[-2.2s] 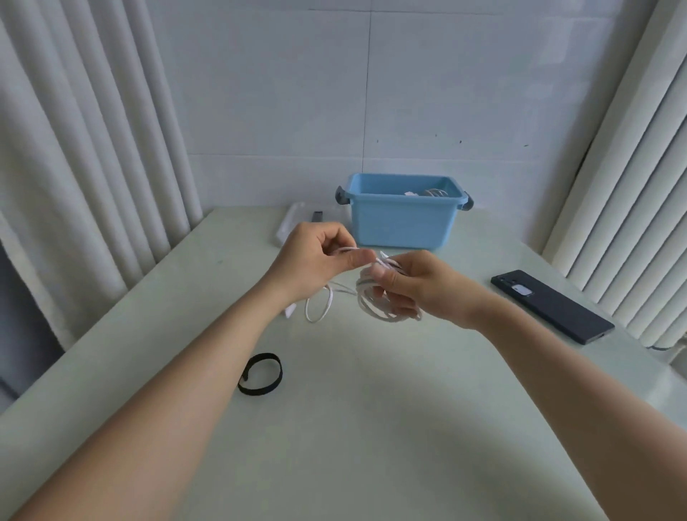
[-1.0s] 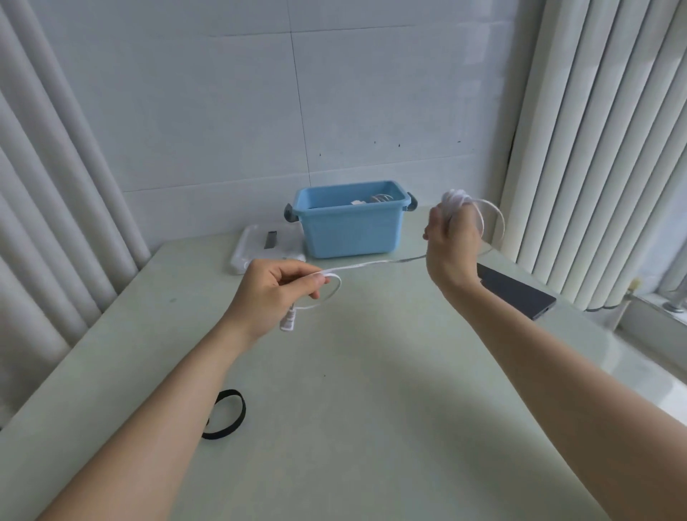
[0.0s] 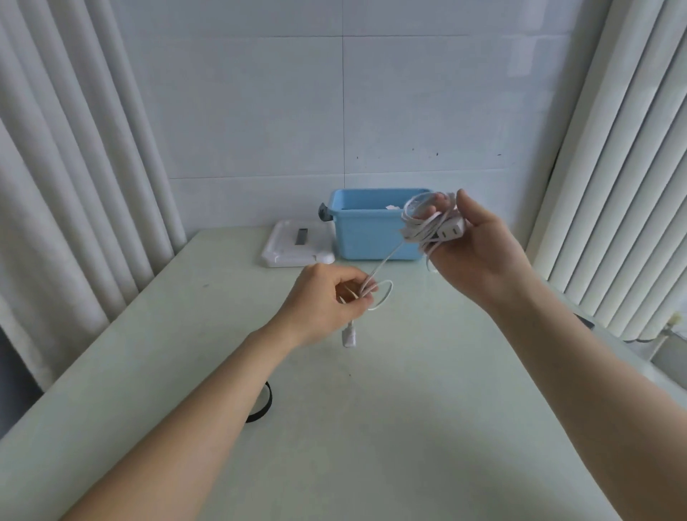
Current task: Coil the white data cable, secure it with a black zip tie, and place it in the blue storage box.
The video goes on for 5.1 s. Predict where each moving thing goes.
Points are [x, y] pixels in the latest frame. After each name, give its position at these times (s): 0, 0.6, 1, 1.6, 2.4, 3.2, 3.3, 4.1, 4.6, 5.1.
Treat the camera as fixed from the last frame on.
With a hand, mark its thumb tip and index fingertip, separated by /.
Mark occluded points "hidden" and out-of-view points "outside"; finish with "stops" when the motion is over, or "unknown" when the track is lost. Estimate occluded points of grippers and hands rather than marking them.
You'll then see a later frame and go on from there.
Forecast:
white cable: [427, 222] [426, 252] [384, 299] [417, 236] [377, 287] [348, 331] [351, 337] [367, 372] [342, 364] [357, 367]
left hand: [365, 298]/[371, 291] [355, 252]/[367, 249] [319, 235]/[326, 235] [389, 294]/[395, 300] [360, 250]/[353, 245] [323, 304]/[343, 313] [325, 308]/[340, 316] [385, 354]/[379, 330] [348, 311]/[329, 356] [342, 313]/[340, 349]
right hand: [454, 190]/[447, 197] [410, 253]/[423, 272] [386, 247]/[377, 301] [412, 219]/[406, 228] [373, 282]/[369, 283] [357, 323]/[333, 329] [357, 325]/[334, 335] [357, 364]/[363, 365] [330, 381]/[330, 359] [357, 357]/[354, 359]

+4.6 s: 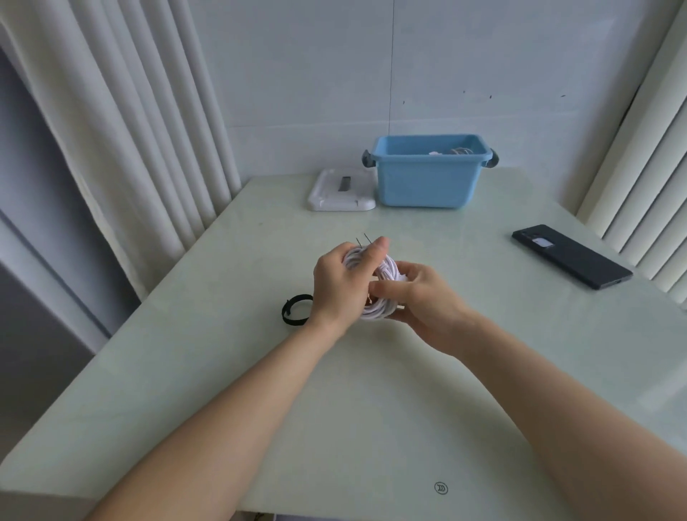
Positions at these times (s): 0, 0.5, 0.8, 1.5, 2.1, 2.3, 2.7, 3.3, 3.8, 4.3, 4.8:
white cable: [376, 283] [388, 288] [392, 290] [411, 310] [401, 312] stops
black cable tie strap: [297, 309] [297, 309] [297, 309] [379, 259] [353, 280] [364, 275] [371, 268] [394, 266] [395, 285] [403, 274] [398, 292]
left hand: [383, 239]/[365, 274] [378, 240]/[375, 272] [310, 290]/[315, 279] [364, 246]/[363, 251] [379, 256]/[366, 257] [378, 254]/[380, 251] [376, 246]/[377, 245] [391, 270]/[393, 266] [396, 289]/[397, 265] [399, 304]/[404, 272] [396, 304]/[400, 299]
right hand: [365, 294]/[366, 280] [389, 280]/[386, 283] [393, 286]/[393, 287] [413, 306]/[411, 302] [399, 308]/[392, 298] [396, 308]/[389, 297] [397, 315]/[382, 296] [394, 306]/[388, 264] [394, 310]/[391, 283] [397, 317]/[405, 263] [407, 319]/[389, 269]

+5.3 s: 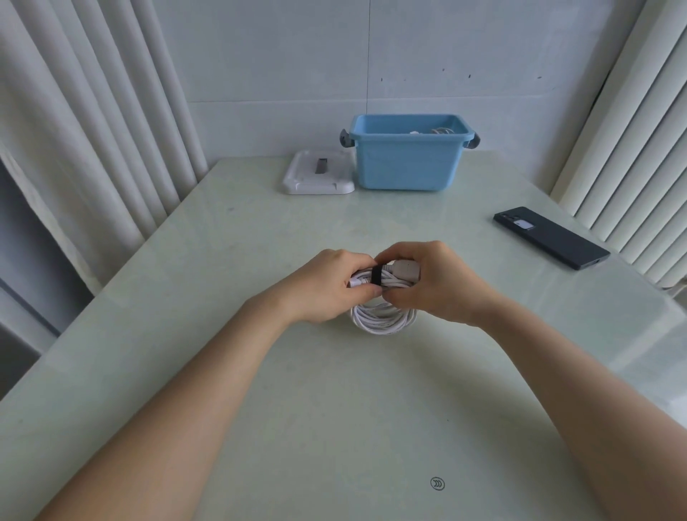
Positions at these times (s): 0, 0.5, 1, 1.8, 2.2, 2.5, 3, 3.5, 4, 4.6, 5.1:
white cable: [383, 300] [386, 298] [385, 298] [369, 268] [369, 273] [364, 272] [364, 273] [373, 282] [386, 288] [407, 308] [382, 280]
black cable tie strap: [377, 275] [382, 274] [377, 273] [356, 258] [361, 260] [359, 262] [361, 263] [373, 261] [383, 260] [405, 278] [379, 259]
left hand: [377, 286]/[365, 290] [378, 288]/[397, 255] [378, 284]/[385, 266] [361, 265]/[361, 247] [365, 263]/[378, 239] [356, 263]/[355, 230] [357, 260]/[369, 236] [358, 263]/[364, 227] [370, 269]/[378, 224] [397, 291]/[416, 250] [367, 265]/[382, 247]
right hand: [388, 292]/[375, 262] [394, 301]/[385, 285] [390, 299]/[386, 274] [360, 279]/[361, 272] [367, 268]/[363, 281] [375, 274]/[382, 281] [382, 273]/[379, 269] [392, 249]/[383, 245] [398, 240]/[385, 233] [403, 257]/[404, 252] [387, 276]/[386, 240]

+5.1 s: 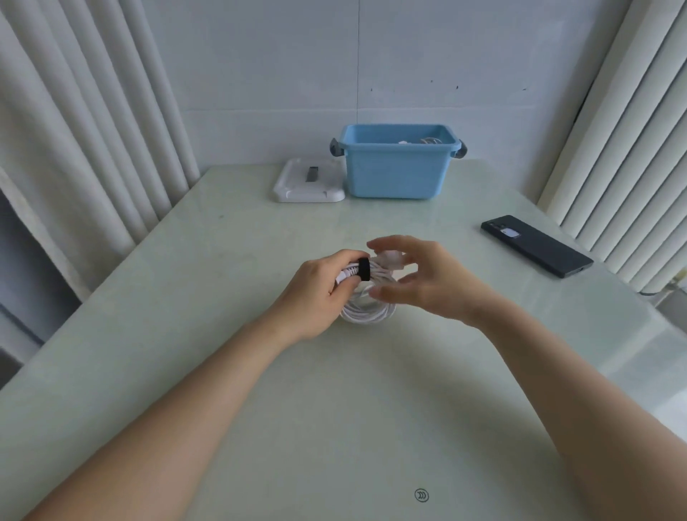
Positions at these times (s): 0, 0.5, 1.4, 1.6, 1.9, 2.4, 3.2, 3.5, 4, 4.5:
white cable: [367, 290] [363, 292] [369, 298] [376, 279] [380, 272] [396, 204] [408, 88] [356, 155] [342, 172] [338, 161]
black cable tie strap: [364, 269] [358, 277] [366, 267] [379, 255] [384, 249] [389, 199] [399, 87] [344, 165] [329, 184] [329, 172]
blue storage box: [397, 161] [397, 161] [397, 161] [397, 161] [397, 161] [397, 161] [393, 162] [387, 173] [379, 182] [379, 180]
left hand: [352, 275]/[367, 256] [348, 278]/[360, 266] [361, 273]/[370, 264] [375, 269]/[368, 253] [372, 270]/[372, 253] [397, 222]/[383, 200] [356, 161]/[364, 158] [347, 175]/[356, 164] [335, 207]/[345, 193] [336, 203]/[343, 196]
right hand: [371, 286]/[370, 250] [375, 286]/[365, 254] [363, 277]/[357, 265] [376, 257]/[375, 253] [378, 249]/[393, 235] [399, 230]/[392, 233] [424, 102]/[422, 98] [371, 154]/[375, 158] [350, 173]/[358, 175] [345, 185]/[337, 175]

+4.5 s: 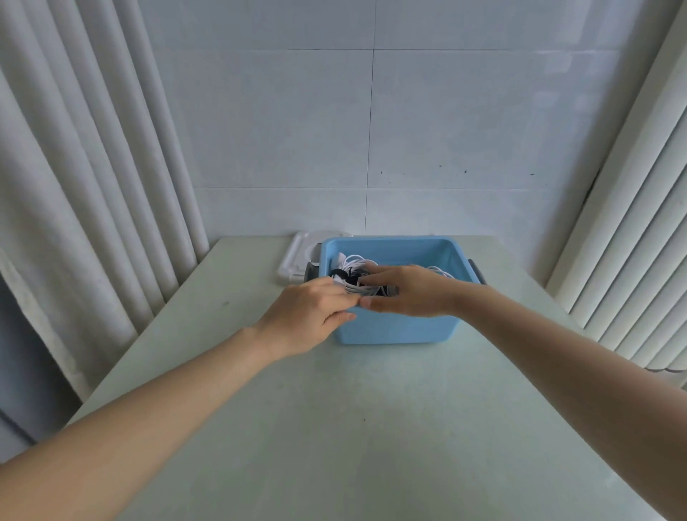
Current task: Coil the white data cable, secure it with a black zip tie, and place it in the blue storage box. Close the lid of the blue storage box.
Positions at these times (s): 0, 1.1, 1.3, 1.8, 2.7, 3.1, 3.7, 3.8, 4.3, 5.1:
blue storage box: [395, 293] [394, 289] [362, 318] stops
white box lid with gray handle: [306, 255] [301, 260] [289, 283] [281, 290] [351, 239] [391, 261] [379, 257] [363, 261] [363, 272] [362, 269]
left hand: [349, 312]/[357, 304] [290, 285]/[287, 285] [274, 297]/[259, 298] [292, 280]/[270, 269] [346, 237]/[332, 231] [390, 248]/[386, 240] [304, 271]/[306, 269] [290, 275]/[292, 267] [286, 266]/[290, 260] [300, 295]/[289, 261]
right hand: [360, 299]/[351, 281] [395, 284]/[408, 291] [396, 283]/[408, 289] [396, 283]/[407, 287] [439, 268]/[435, 268] [473, 263]/[470, 262] [448, 263]/[436, 263] [432, 267]/[421, 265] [438, 270]/[425, 263] [428, 299]/[419, 267]

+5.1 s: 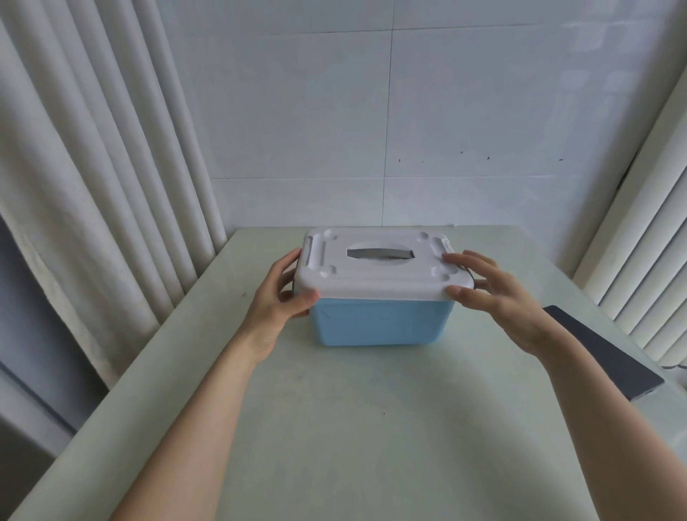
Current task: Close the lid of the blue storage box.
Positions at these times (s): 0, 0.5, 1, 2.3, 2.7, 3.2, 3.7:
white box lid with gray handle: [381, 261] [389, 253] [397, 238] [380, 265] [379, 265] [380, 265] [376, 255]
left hand: [319, 287]/[307, 253] [302, 263]/[299, 238] [280, 278]/[283, 266] [312, 273]/[314, 253] [314, 270]/[317, 267] [330, 271]/[328, 258] [343, 274]/[325, 261]
right hand: [452, 292]/[442, 258] [447, 299]/[448, 263] [454, 283]/[453, 258] [438, 308]/[436, 267] [436, 306]/[448, 249] [436, 301]/[446, 252] [425, 288]/[444, 253]

